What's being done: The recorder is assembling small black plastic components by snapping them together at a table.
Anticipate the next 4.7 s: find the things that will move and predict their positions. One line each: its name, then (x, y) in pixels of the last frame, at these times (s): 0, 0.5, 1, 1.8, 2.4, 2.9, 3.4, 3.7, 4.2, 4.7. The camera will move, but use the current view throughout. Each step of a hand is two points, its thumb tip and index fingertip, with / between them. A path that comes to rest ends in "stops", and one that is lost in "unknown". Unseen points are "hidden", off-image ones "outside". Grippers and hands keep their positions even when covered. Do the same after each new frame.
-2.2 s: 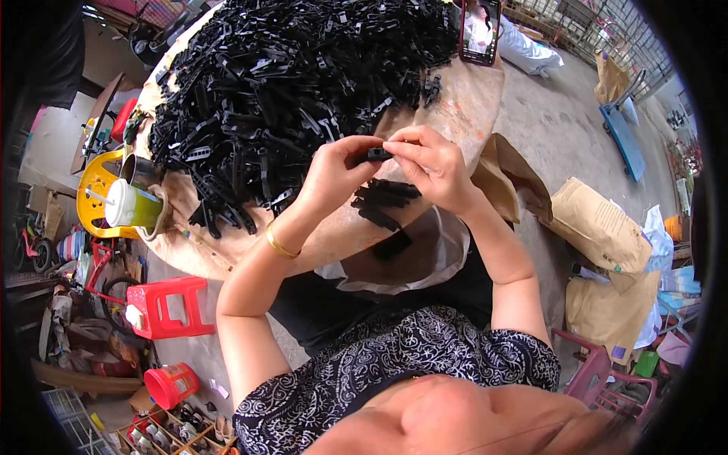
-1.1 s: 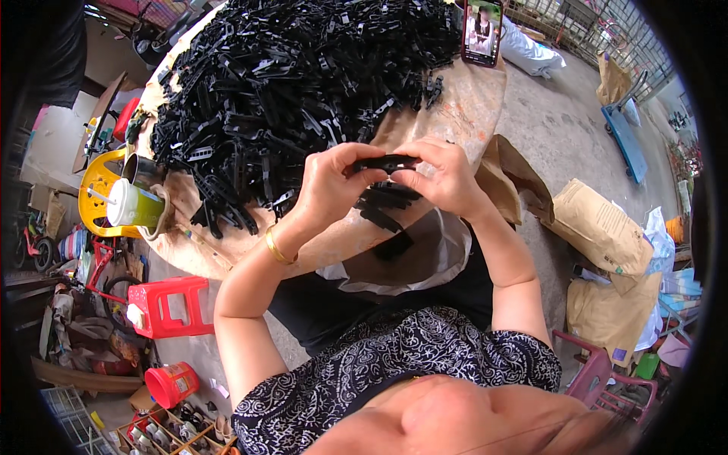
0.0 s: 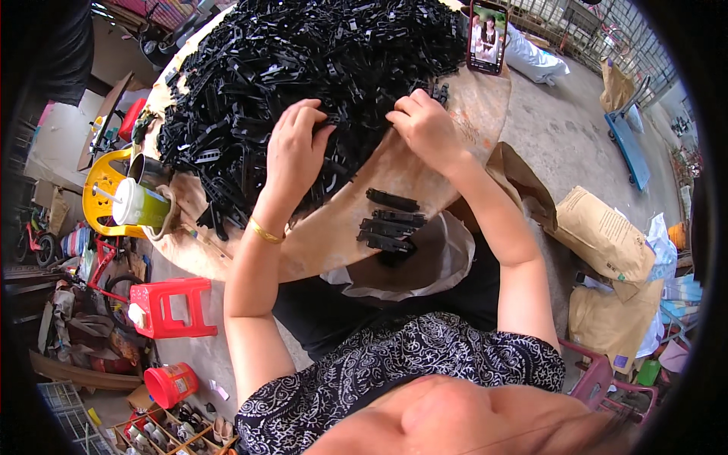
black plastic clip: hidden (358, 138) (379, 153) (389, 166) (386, 196) (391, 231) stops
black plastic clip: hidden hidden hidden hidden hidden (355, 129) (371, 161) (386, 163) (389, 195) (394, 217)
left hand: (324, 127)/(320, 115) (348, 135)/(360, 134) (369, 152)/(374, 146) (376, 172)/(384, 151) (340, 155)/(357, 143) (341, 144)/(340, 143) (370, 174)/(370, 154) (375, 171)/(377, 152) (339, 171)/(346, 146) (338, 159)/(349, 144)
right hand: (403, 124)/(395, 119) (404, 135)/(399, 117) (380, 168)/(377, 152) (389, 179)/(392, 157) (404, 217)/(401, 195) (396, 165)/(391, 150) (392, 178)/(391, 155) (390, 181)/(392, 154) (391, 207)/(390, 185) (384, 162)/(382, 146)

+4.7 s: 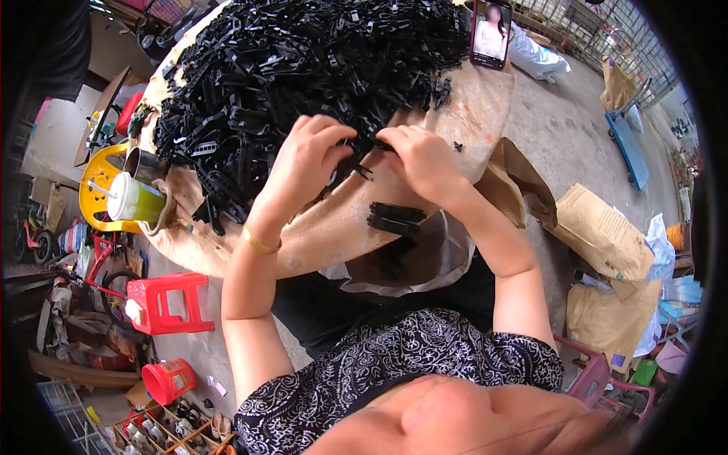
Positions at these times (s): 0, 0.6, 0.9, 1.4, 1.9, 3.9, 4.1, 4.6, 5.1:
black plastic clip: hidden (378, 104) (383, 142) (383, 140) (385, 160) (387, 224) stops
black plastic clip: hidden hidden hidden hidden hidden (350, 156) (362, 159) (379, 169) (375, 210)
left hand: (339, 152)/(350, 136) (373, 137)/(387, 124) (368, 149)/(376, 147) (376, 164)/(374, 142) (374, 176)/(375, 151) (365, 157)/(364, 146) (358, 162)/(364, 124) (370, 178)/(375, 153) (287, 153)/(265, 149)
right hand: (386, 155)/(384, 139) (433, 143)/(426, 134) (403, 151)/(398, 134) (408, 166)/(393, 152) (396, 165)/(396, 137) (383, 172)/(371, 159) (378, 166)/(375, 139) (388, 182)/(387, 155) (390, 209)/(380, 193)

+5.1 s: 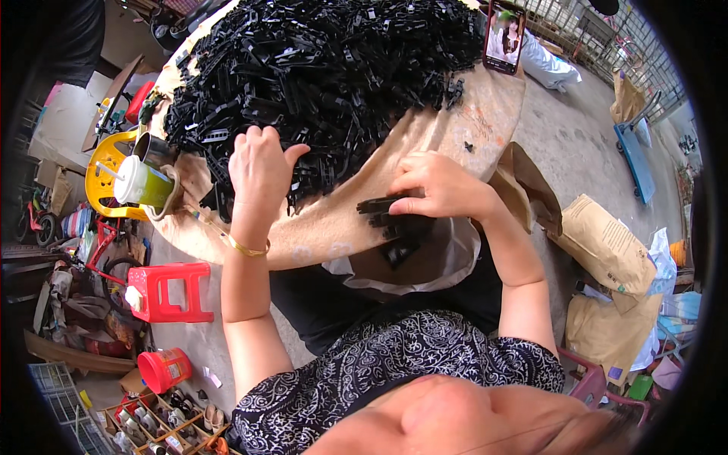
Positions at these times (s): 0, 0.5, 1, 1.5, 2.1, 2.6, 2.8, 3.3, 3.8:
black plastic clip: hidden hidden (364, 152) (359, 143) (371, 140) (378, 154) (381, 156) (379, 197) (384, 192)
left hand: (298, 145)/(277, 139) (320, 122)/(325, 110) (359, 136)/(366, 135) (348, 131)/(363, 131) (369, 155)/(365, 135) (373, 164)/(372, 141) (373, 164)/(372, 140) (347, 144)/(338, 132) (304, 97)/(291, 87)
right hand: (398, 206)/(390, 189) (380, 135)/(378, 124) (367, 160)/(355, 134) (380, 146)/(384, 104) (379, 152)/(391, 119) (387, 171)/(390, 147) (390, 167)/(394, 149) (395, 205)/(393, 184) (388, 135)/(394, 129)

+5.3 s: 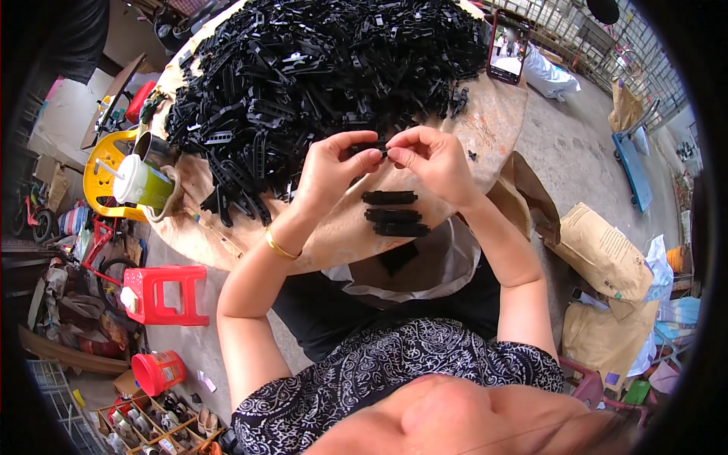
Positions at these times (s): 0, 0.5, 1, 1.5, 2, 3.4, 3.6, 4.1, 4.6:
black plastic clip: (366, 148) (377, 146) (389, 159) (388, 164) (387, 193) stops
black plastic clip: hidden hidden hidden hidden hidden (385, 166) (386, 171) (386, 183) (383, 191)
left hand: (372, 149)/(373, 140) (371, 151)/(375, 134) (380, 166)/(382, 147) (389, 176)/(385, 154) (267, 150)/(246, 145) (376, 176)/(382, 155) (379, 179)/(385, 157) (350, 176)/(332, 147) (272, 166)/(260, 156)
right hand: (393, 156)/(391, 150) (394, 154)/(399, 137) (398, 175)/(402, 149) (401, 177)/(402, 161) (401, 149)/(412, 139) (391, 184)/(392, 156) (392, 184)/(394, 162) (390, 193)/(384, 174) (413, 136)/(415, 125)

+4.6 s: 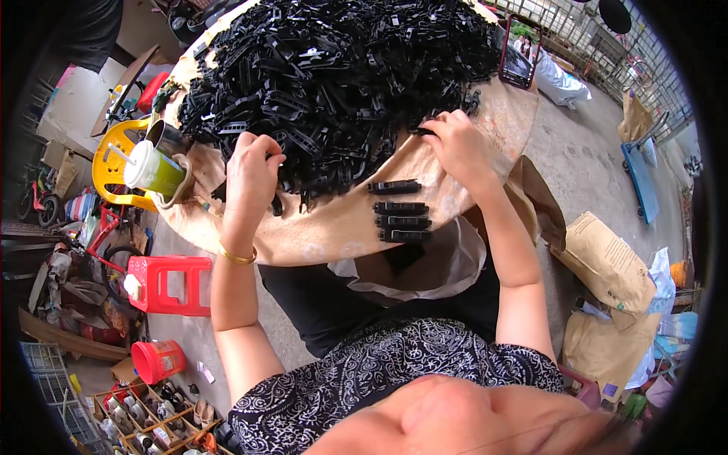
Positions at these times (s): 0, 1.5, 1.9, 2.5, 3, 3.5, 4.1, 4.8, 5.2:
black plastic clip: hidden (382, 146) (396, 159) (395, 161) (388, 202) stops
black plastic clip: hidden hidden hidden hidden hidden (339, 112) (381, 145) (392, 152) (392, 154)
left hand: (283, 158)/(271, 149) (380, 156)/(370, 131) (380, 171)/(384, 148) (391, 173)/(390, 151) (301, 124)/(305, 104) (351, 111)/(336, 101) (373, 130)/(386, 139) (387, 164)/(391, 140) (389, 164)/(391, 141)
right hand: (424, 135)/(427, 125) (399, 160)/(408, 130) (399, 176)/(403, 148) (404, 175)/(404, 156) (409, 210)/(404, 195) (437, 112)/(436, 101) (414, 152)/(404, 146) (401, 172)/(402, 144) (404, 168)/(405, 146)

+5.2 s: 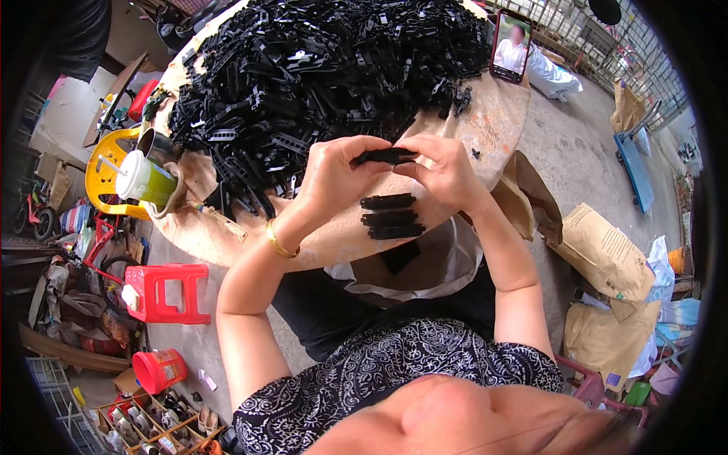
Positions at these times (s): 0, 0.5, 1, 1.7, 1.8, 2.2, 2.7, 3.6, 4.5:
black plastic clip: (384, 156) (382, 163) (383, 190) stops
black plastic clip: hidden hidden hidden (345, 126) (351, 122) (361, 132) (365, 173) (385, 190) (385, 190)
left hand: (382, 165)/(383, 142) (376, 170)/(383, 144) (278, 111)/(284, 95) (334, 115)/(346, 126) (348, 130)/(348, 125) (349, 143)/(349, 121) (360, 181)/(369, 159) (336, 136)/(331, 135) (336, 118)/(355, 123)
right hand: (397, 169)/(397, 146) (396, 174)/(395, 155) (394, 148)/(387, 139) (360, 134)/(351, 119) (361, 138)/(355, 123) (366, 150)/(364, 123) (378, 127)/(371, 130) (386, 110)/(377, 97) (369, 134)/(360, 124)

